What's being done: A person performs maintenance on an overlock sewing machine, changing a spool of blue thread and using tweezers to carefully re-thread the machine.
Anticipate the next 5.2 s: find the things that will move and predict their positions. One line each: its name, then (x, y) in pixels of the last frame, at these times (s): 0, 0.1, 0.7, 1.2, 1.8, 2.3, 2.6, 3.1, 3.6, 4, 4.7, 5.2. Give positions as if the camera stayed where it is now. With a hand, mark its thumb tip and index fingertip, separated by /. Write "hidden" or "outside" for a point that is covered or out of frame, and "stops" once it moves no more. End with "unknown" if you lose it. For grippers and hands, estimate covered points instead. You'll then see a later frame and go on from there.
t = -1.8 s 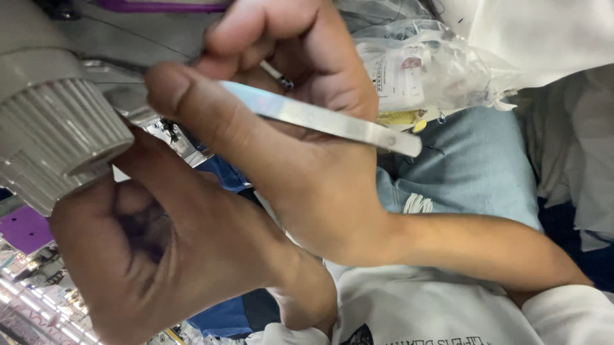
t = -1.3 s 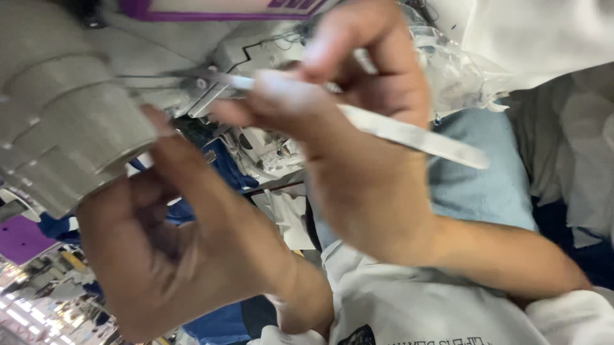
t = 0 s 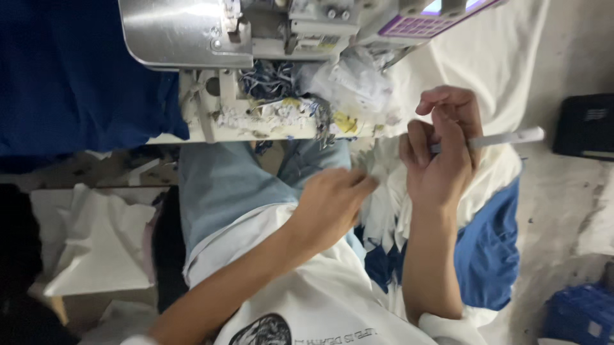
metal tweezers: (480, 142) (484, 147) (420, 239) (394, 231) (371, 251) (390, 255) (387, 263) (380, 260) (397, 223) (390, 222) (364, 91) (357, 78)
left hand: (358, 195)/(376, 188) (341, 203)/(356, 194) (337, 176)/(347, 187) (327, 188)/(340, 172) (336, 192)/(344, 179) (305, 216)/(310, 186) (315, 203)/(319, 206) (321, 187)/(332, 185) (326, 195)/(330, 184) (327, 197)/(329, 185) (193, 121)/(199, 108) (113, 94)/(108, 79)
right hand: (444, 121)/(437, 105) (466, 115)/(450, 97) (394, 238)/(415, 223) (376, 223)/(395, 223) (352, 236)/(375, 242) (367, 250)/(395, 253) (368, 259)/(394, 261) (356, 261)/(382, 260) (382, 211)/(398, 218) (375, 210)/(392, 217) (349, 59)/(367, 84) (347, 63)/(365, 81)

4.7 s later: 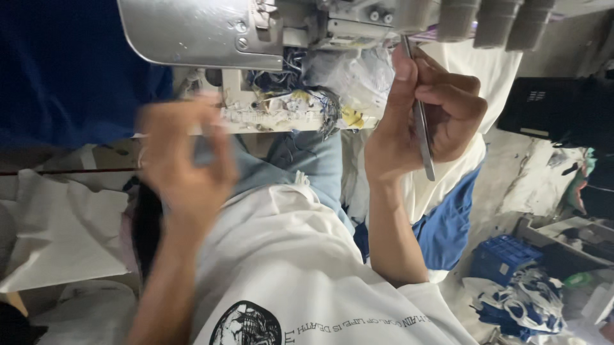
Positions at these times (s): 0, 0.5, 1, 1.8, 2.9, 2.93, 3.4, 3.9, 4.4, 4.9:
metal tweezers: (419, 107) (407, 89) (383, 90) (401, 90) (404, 84) (402, 84) (412, 82) (415, 119) (440, 165) (424, 131)
sewing machine's hinged front cover: (357, 32) (357, 32) (357, 32) (357, 32) (357, 32) (357, 32) (357, 32) (357, 32) (362, 38) (363, 44)
left hand: (215, 126)/(217, 107) (95, 80)/(85, 59) (94, 84)/(97, 66) (91, 85)/(97, 67) (96, 86)/(97, 68) (96, 88)/(99, 69) (95, 88)/(99, 66) (330, 157)/(319, 118) (385, 108)/(347, 49) (370, 113)/(352, 59)
right hand: (406, 70)/(424, 101) (398, 72)/(415, 93) (380, 75)/(395, 96) (393, 74)/(413, 87) (397, 75)/(418, 88) (395, 75)/(416, 87) (404, 72)/(423, 89) (411, 102)/(428, 113) (434, 148)/(443, 163) (418, 97)/(430, 119)

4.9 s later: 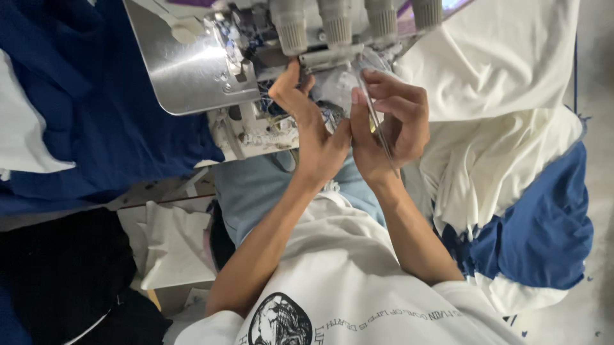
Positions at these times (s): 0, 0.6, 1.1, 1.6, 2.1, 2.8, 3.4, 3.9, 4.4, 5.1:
metal tweezers: (376, 123) (391, 102) (386, 105) (400, 129) (450, 137) (379, 190) (513, 208) (522, 253) (529, 287) hidden
sewing machine's hinged front cover: (328, 59) (331, 56) (320, 104) (329, 101) stops
left hand: (345, 116)/(310, 76) (355, 126)/(302, 74) (315, 175)/(296, 146) (296, 86)/(308, 78) (328, 108)/(321, 105) (383, 151)/(386, 147) (372, 199)/(368, 177) (407, 192)/(430, 203) (380, 260)/(385, 246) (424, 182)/(423, 181)
right hand: (363, 94)/(377, 111) (374, 73)/(389, 95) (363, 82)/(382, 88) (373, 109)/(404, 111) (424, 120)/(443, 120) (360, 209)/(349, 189) (501, 213)/(491, 231) (580, 242)/(578, 246) (507, 292)/(497, 275) (523, 70)/(512, 72)

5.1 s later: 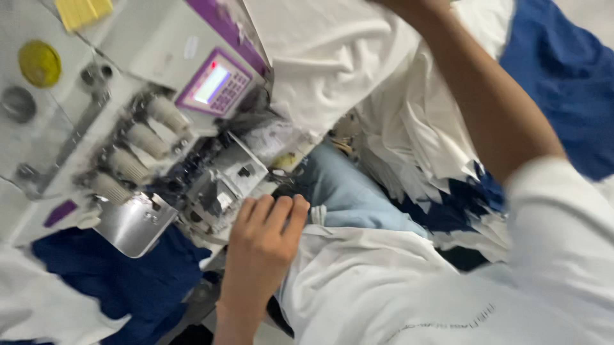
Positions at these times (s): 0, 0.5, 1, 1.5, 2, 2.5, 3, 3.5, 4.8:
metal tweezers: hidden hidden hidden hidden hidden hidden (317, 215) hidden (276, 243)
dark-handled scissors: hidden hidden (378, 263) (341, 245) hidden hidden hidden hidden hidden
left hand: (301, 208)/(303, 207) (298, 220)/(297, 222) (285, 203)/(285, 210) (281, 210)/(289, 216) (296, 210)/(295, 212) (303, 237)/(296, 232) (294, 311)/(301, 297) (272, 235)/(276, 233) (232, 264)/(230, 273)
right hand: (396, 29)/(393, 33) outside (383, 285)/(382, 284) (338, 269)/(351, 271) unknown

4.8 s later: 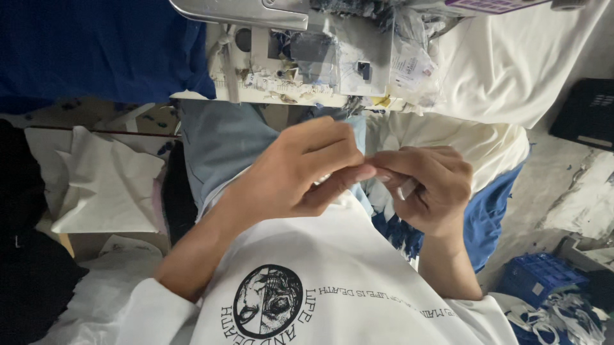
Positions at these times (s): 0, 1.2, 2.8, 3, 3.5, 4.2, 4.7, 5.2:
metal tweezers: (408, 188) (422, 206) (494, 152) (445, 79) (442, 63) (427, 64) (420, 66) (430, 66)
blue thread: hidden (376, 128) hidden hidden (410, 2) hidden hidden hidden
left hand: (370, 173)/(347, 176) (359, 163)/(367, 155) (297, 158)/(303, 134) (215, 154)/(214, 136) (218, 158)/(214, 139) (218, 153)/(215, 140) stops
right hand: (382, 166)/(375, 170) (410, 213)/(427, 206) (505, 115)/(514, 137) (441, 50)/(458, 78) (440, 46)/(458, 73) (429, 52)/(446, 77) (418, 58)/(436, 81) (429, 55)/(447, 82)

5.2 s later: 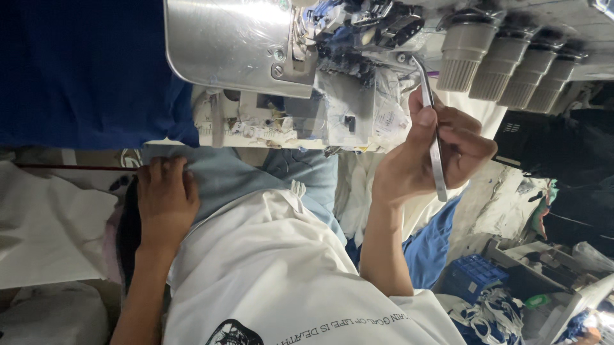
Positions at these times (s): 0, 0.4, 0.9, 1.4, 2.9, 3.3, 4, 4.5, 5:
metal tweezers: (432, 128) (424, 129) (420, 130) (404, 152) (411, 133) (411, 164) (411, 163) (399, 108) (386, 102)
left hand: (188, 182)/(186, 169) (189, 181)/(186, 168) (188, 180)/(183, 169) (189, 183)/(182, 174) (356, 151)/(355, 118) (373, 110)/(377, 122) (375, 129)/(375, 125) (238, 174)/(248, 163) (173, 182)/(172, 166)
right hand: (432, 120)/(446, 143) (422, 120)/(438, 143) (418, 123)/(435, 140) (403, 147)/(418, 154) (406, 126)/(420, 143) (399, 150)/(414, 165) (410, 156)/(428, 162) (395, 91)/(412, 115) (386, 96)/(397, 121)

